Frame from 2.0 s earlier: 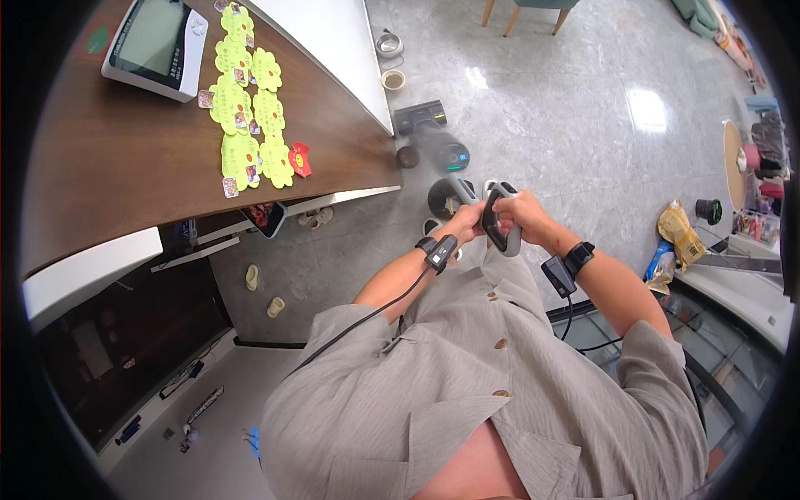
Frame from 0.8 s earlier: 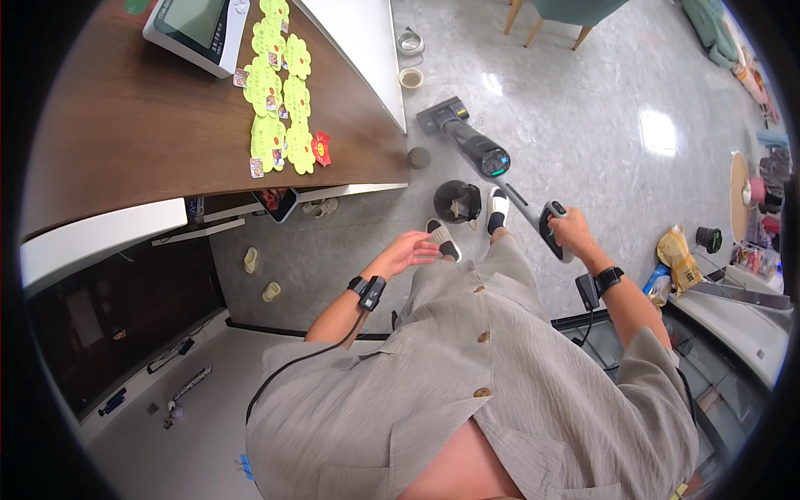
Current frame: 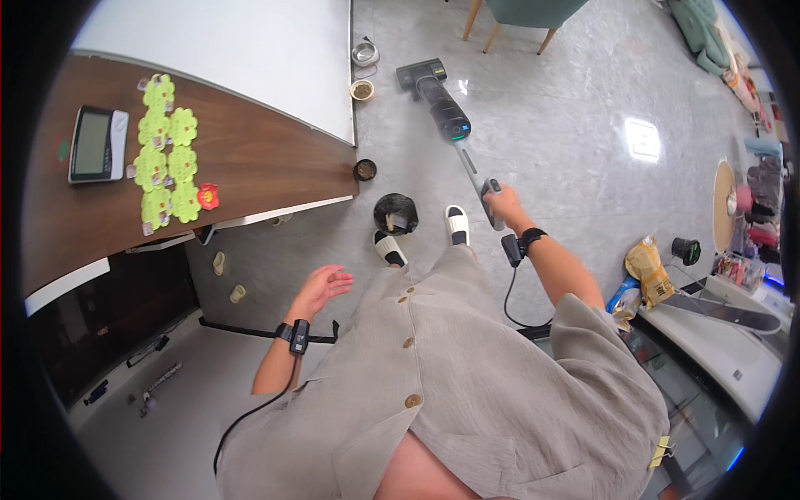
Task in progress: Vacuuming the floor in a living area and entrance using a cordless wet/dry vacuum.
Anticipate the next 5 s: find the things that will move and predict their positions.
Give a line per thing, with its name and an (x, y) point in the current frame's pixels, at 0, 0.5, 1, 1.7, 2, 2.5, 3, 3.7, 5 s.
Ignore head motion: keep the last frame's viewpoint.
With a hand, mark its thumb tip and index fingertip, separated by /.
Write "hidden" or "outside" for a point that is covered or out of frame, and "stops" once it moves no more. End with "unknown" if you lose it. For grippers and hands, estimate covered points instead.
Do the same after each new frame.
black and grey cordless wet/dry vacuum: (451, 119) (504, 192) (512, 136) (528, 163) (533, 147) (516, 78) (531, 163) (541, 214) (515, 276)
left hand: (334, 267)/(341, 267) (382, 227)/(386, 228) (362, 234)/(363, 232) (199, 195)/(181, 171) (197, 191)/(179, 161) (219, 232)/(199, 197) (226, 241)/(205, 201) (231, 219)/(207, 192) (351, 306)/(346, 286)
right hand: (487, 196)/(490, 198) (543, 297)/(542, 297) (547, 215)/(549, 220) (562, 255)/(562, 257) (574, 226)/(575, 231) (543, 134)/(545, 141) (569, 256)/(568, 259) (590, 308)/(590, 307) (535, 363)/(535, 364)

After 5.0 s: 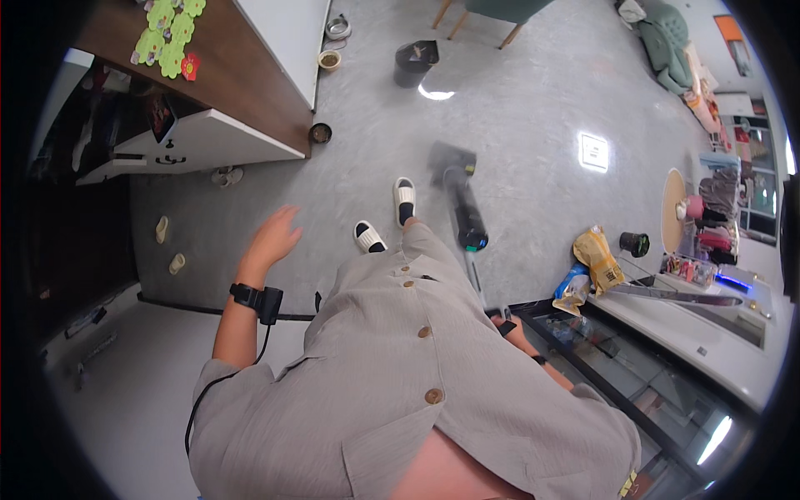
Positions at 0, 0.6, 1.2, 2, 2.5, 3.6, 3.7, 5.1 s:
black and grey cordless wet/dry vacuum: (469, 225) (497, 212) (548, 105) (567, 237) (591, 190) (600, 198) (599, 207) (608, 52)
left hand: (297, 230)/(295, 208) (328, 223)/(325, 202) (422, 264)/(409, 245) (486, 252)/(479, 237) (499, 261)/(490, 245) (563, 226)/(554, 213) (563, 225)/(555, 212) (622, 209)/(610, 204)
right hand: (494, 318)/(494, 320) (520, 283)/(525, 290) (555, 152)/(557, 158) (593, 303)/(591, 304) (609, 233)/(608, 235) (615, 259)/(617, 263) (615, 273)/(617, 277) (609, 78)/(610, 82)

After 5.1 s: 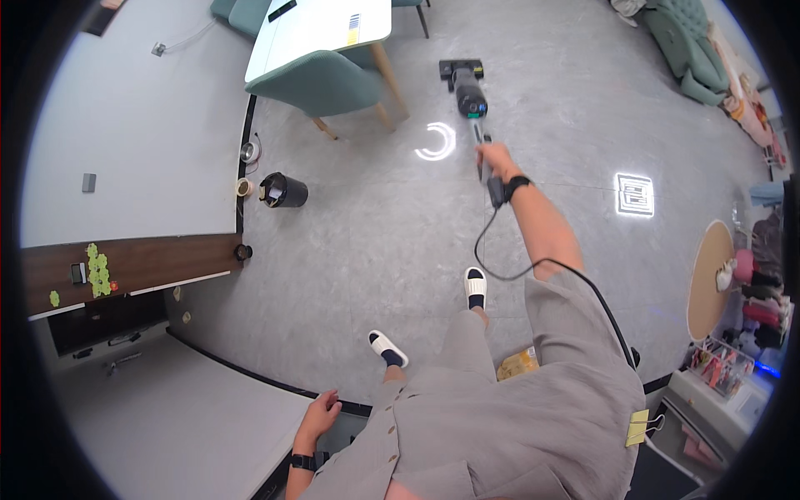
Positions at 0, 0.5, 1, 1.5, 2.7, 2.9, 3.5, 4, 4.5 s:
black and grey cordless wet/dry vacuum: (471, 100) (484, 96) (475, 264) (478, 310) (537, 67) (524, 120) (520, 269) (549, 210) (552, 51)
left hand: (337, 402)/(333, 389) (354, 400)/(349, 388) (363, 305)/(366, 292) (366, 315)/(370, 303) (469, 351)/(458, 342) (496, 293)/(483, 275) (507, 380)/(496, 389) (526, 312)/(520, 322) (545, 103)/(543, 107)
right hand: (481, 149)/(483, 156) (484, 166)/(487, 173) (496, 376)/(499, 376) (495, 419)/(495, 420) (517, 123)/(519, 131) (527, 190)/(524, 195) (619, 251)/(602, 249) (681, 280)/(676, 284) (675, 243)/(669, 249)

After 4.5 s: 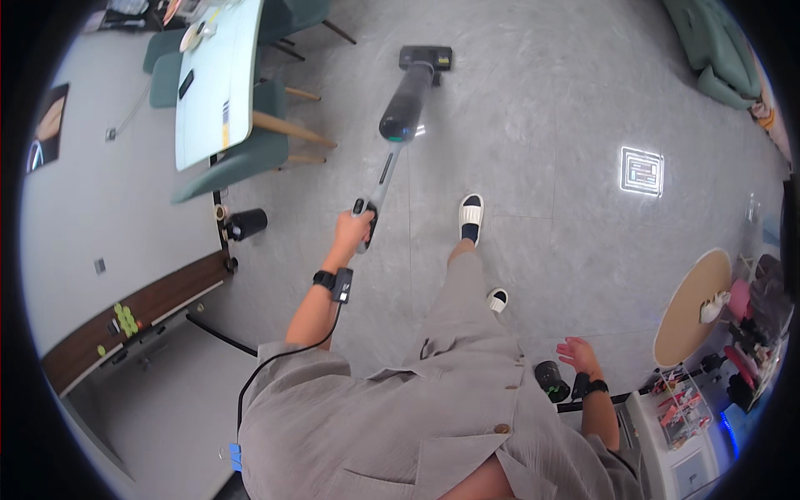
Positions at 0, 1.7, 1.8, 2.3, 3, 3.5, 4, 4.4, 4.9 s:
black and grey cordless wet/dry vacuum: (402, 116) (455, 356) (453, 354) (467, 245) (531, 36) (563, 136) (557, 302) (563, 290) (592, 123)
left hand: (373, 213)/(368, 222) (445, 447)/(440, 448) (443, 449)/(436, 451) (456, 373)/(448, 370) (544, 110)/(533, 111) (571, 261)/(560, 258) (553, 419)/(544, 414) (549, 408)/(539, 404) (585, 234)/(575, 230)
right hand: (572, 340)/(568, 339) (643, 297)/(639, 293) (642, 294)/(637, 291) (699, 253)/(695, 253) (736, 267)/(732, 268) (734, 167)/(730, 168) (717, 180)/(714, 181) (717, 192)/(714, 192) (738, 205)/(735, 207)

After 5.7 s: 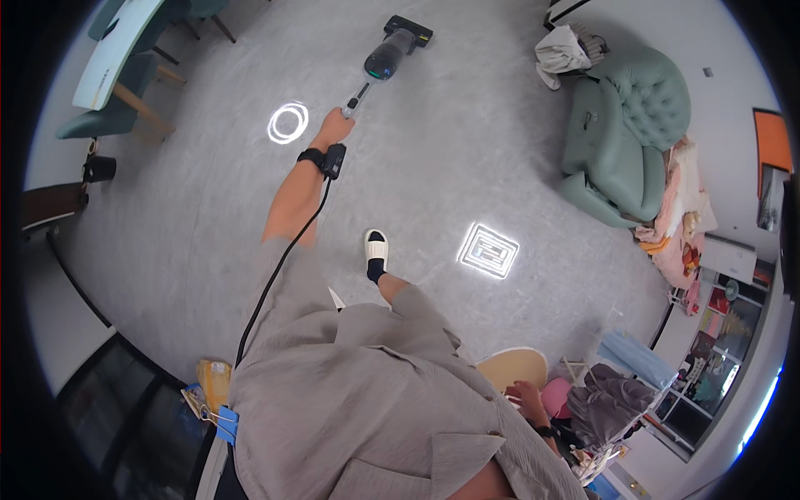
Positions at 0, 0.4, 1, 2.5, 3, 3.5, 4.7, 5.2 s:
black and grey cordless wet/dry vacuum: (385, 59) (321, 161) (308, 361) (227, 344) (296, 312) (246, 336) (98, 311) (69, 301)
left hand: (349, 122)/(342, 118) (289, 279)/(282, 269) (355, 443)/(348, 439) (306, 474)/(301, 461) (250, 467)/(250, 456) (241, 467)/(240, 456) (129, 417)/(129, 412) (94, 386)/(95, 382)
right hand: (519, 384)/(514, 383) (496, 289)/(493, 287) (362, 407)/(365, 401) (296, 338)/(302, 340) (405, 323)/(414, 319) (330, 348)/(337, 350) (115, 318)/(116, 317) (76, 305)/(76, 304)

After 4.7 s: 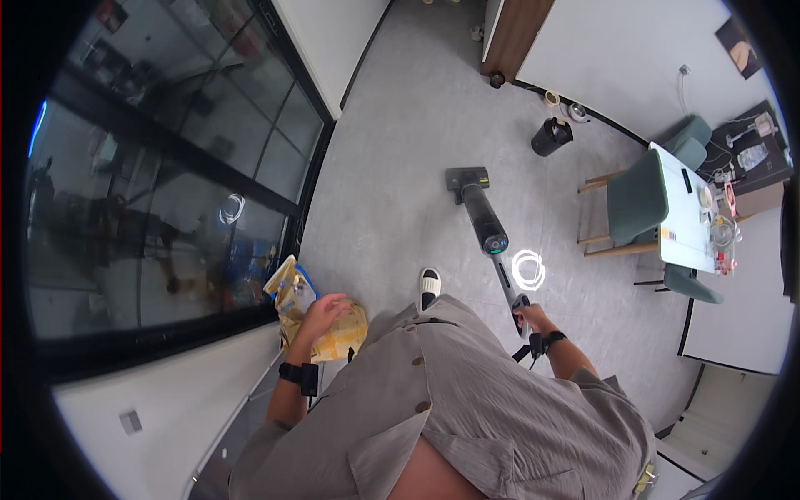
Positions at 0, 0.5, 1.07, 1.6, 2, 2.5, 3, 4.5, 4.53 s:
black and grey cordless wet/dry vacuum: (489, 230) (463, 107) (462, 40) (461, 10) (462, 5) (462, 0) (467, 12) outside outside
left hand: (343, 304)/(344, 296) (324, 136)/(329, 135) (348, 9)/(350, 9) outside outside outside outside outside outside
right hand: (515, 311)/(518, 316) (488, 163)/(494, 167) (477, 71)/(481, 72) (469, 28)/(471, 29) (469, 11)/(470, 11) (462, 4)/(462, 4) (479, 12)/(487, 18) outside outside

